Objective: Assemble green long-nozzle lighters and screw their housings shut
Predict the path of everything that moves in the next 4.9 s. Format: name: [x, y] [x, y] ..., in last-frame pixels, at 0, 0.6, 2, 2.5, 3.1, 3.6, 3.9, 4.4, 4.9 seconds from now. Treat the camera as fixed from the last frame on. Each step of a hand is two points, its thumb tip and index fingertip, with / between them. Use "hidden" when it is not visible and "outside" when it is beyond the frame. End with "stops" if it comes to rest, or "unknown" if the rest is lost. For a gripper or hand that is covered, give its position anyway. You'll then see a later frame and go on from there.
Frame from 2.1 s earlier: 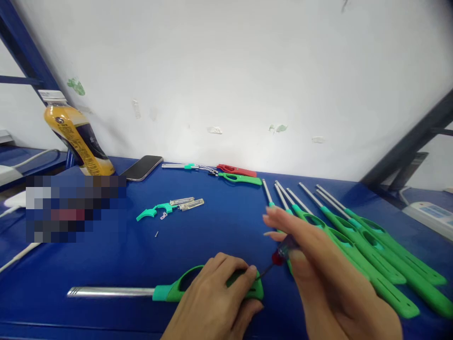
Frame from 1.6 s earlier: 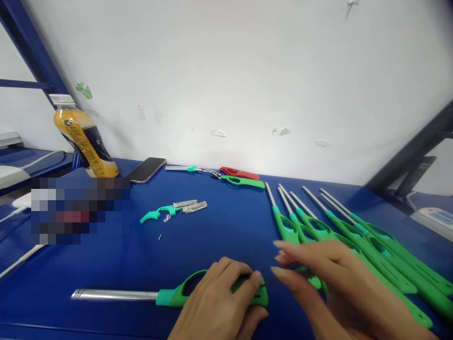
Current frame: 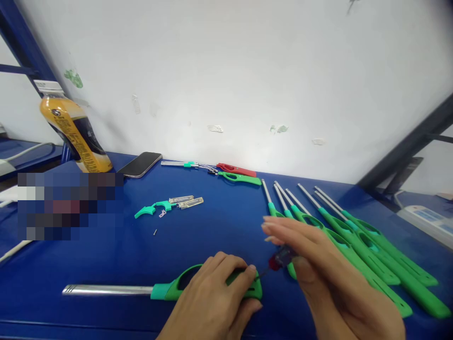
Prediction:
green long-nozzle lighter: [171, 290] [172, 290] hidden [296, 249] [279, 225] stops
small red-handled screwdriver: [274, 263] [277, 262] hidden hidden [366, 252] [294, 236] [281, 229] stops
green lighter housing base half: [239, 179] [239, 179] [239, 179] [239, 179] [239, 179] [234, 180] [231, 181] [211, 219] [216, 275]
green lighter housing cover half: [239, 177] [239, 177] [239, 177] [239, 177] [239, 177] [234, 178] [231, 178] [211, 214] [214, 266]
right hand: [280, 252]/[262, 237] [283, 247]/[278, 228] unknown

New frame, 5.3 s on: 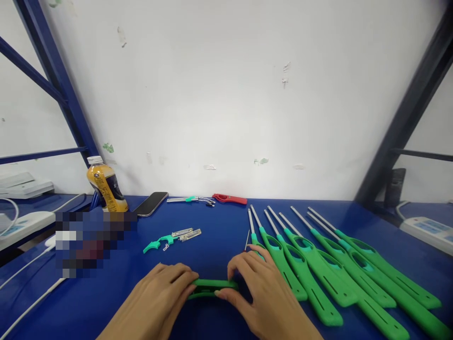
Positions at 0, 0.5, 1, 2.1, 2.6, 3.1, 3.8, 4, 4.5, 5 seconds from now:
green lighter housing base half: [207, 293] [208, 293] [210, 298] [206, 295] [209, 292] [212, 291] [194, 298] [186, 295] [175, 289] [175, 288]
green lighter housing cover half: [208, 283] [209, 284] [211, 289] [182, 235] [193, 222] stops
metal nozzle with teal collar and wires: [189, 200] [189, 200] [189, 200] [189, 200] [189, 200] [182, 220] [159, 290] [152, 297] [148, 291] [140, 292]
left hand: [187, 277]/[200, 282] [192, 288]/[200, 285] [181, 299]/[199, 297] [173, 231]/[180, 230] [195, 212]/[195, 204] unknown
right hand: [223, 288]/[229, 282] [225, 290]/[219, 274] [219, 295]/[218, 287] [217, 299]/[216, 286] [216, 298]/[216, 284] [215, 300]/[216, 285] [219, 297]/[216, 287] [220, 297]/[217, 288] [219, 293]/[218, 284] [215, 293]/[217, 282]

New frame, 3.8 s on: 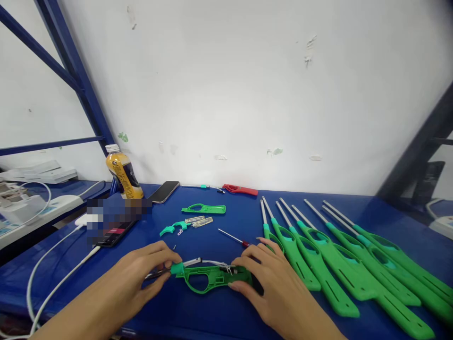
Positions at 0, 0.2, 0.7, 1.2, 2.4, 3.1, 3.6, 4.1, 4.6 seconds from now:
metal nozzle with teal collar and wires: [178, 268] [166, 272] [156, 262] [152, 264] [159, 263] stops
left hand: [170, 267]/[182, 269] [163, 271]/[175, 272] [177, 271]/[189, 265] [178, 275]/[188, 263] [184, 266]/[202, 257] [185, 264]/[206, 251] [185, 265]/[202, 246] [184, 265]/[205, 251] [183, 264]/[203, 250]

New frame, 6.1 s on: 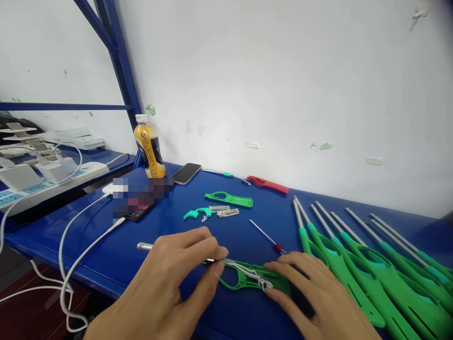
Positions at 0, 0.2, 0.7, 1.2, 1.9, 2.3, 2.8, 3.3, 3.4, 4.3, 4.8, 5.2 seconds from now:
metal nozzle with teal collar and wires: [194, 257] [195, 255] [188, 249] [197, 250] [203, 251] [198, 250] stops
left hand: [213, 260]/[228, 248] [216, 255]/[224, 254] [207, 244]/[206, 261] [220, 237]/[215, 259] [222, 248]/[229, 245] [214, 251]/[223, 255] [209, 256]/[216, 259] [209, 257]/[217, 261] [209, 258]/[216, 257] [212, 254]/[220, 251] [213, 248]/[218, 252] [212, 252]/[218, 258]

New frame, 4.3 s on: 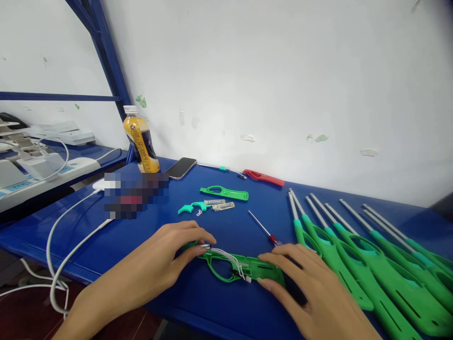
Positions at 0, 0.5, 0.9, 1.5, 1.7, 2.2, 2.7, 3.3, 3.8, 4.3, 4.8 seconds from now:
metal nozzle with teal collar and wires: [190, 246] [191, 244] [191, 247] [193, 250] [194, 250] [192, 252] stops
left hand: [206, 248]/[214, 245] [207, 242]/[212, 245] [206, 246]/[213, 252] [208, 250]/[215, 256] [209, 249]/[216, 257] [208, 253]/[214, 261] [205, 255]/[214, 264] [203, 254]/[210, 264] [204, 254]/[205, 266] [200, 254]/[204, 262] [205, 252]/[212, 264]
right hand: [264, 273]/[257, 260] [264, 272]/[257, 260] [264, 276]/[257, 259] [247, 285]/[248, 268] [256, 270]/[247, 270] [256, 272]/[247, 273] [256, 271]/[249, 275] [255, 274]/[249, 276] [255, 275]/[250, 278] [254, 274]/[248, 280] [253, 274]/[251, 281]

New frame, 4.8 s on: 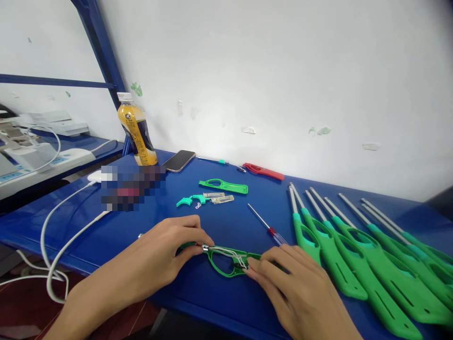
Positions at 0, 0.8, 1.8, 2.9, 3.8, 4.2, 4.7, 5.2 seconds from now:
clear lighter fuel tank: [223, 199] [223, 199] [223, 199] [221, 201] [271, 234] [273, 243] [267, 244] [266, 250]
small white lighter part: [198, 205] [198, 205] [198, 205] hidden hidden [200, 210] [241, 230] [252, 242]
left hand: [204, 244]/[211, 256] [205, 244]/[213, 255] [189, 212]/[195, 205] [186, 205]/[193, 207] [197, 209]/[203, 214] [197, 208]/[198, 214] [238, 227]/[246, 235] [252, 238]/[253, 249]
right hand: [252, 265]/[250, 273] [253, 266]/[248, 270] [283, 235]/[273, 222] [222, 205]/[219, 193] [284, 243]/[269, 229] [275, 245]/[265, 238] [273, 248]/[261, 241] [279, 254]/[264, 248]

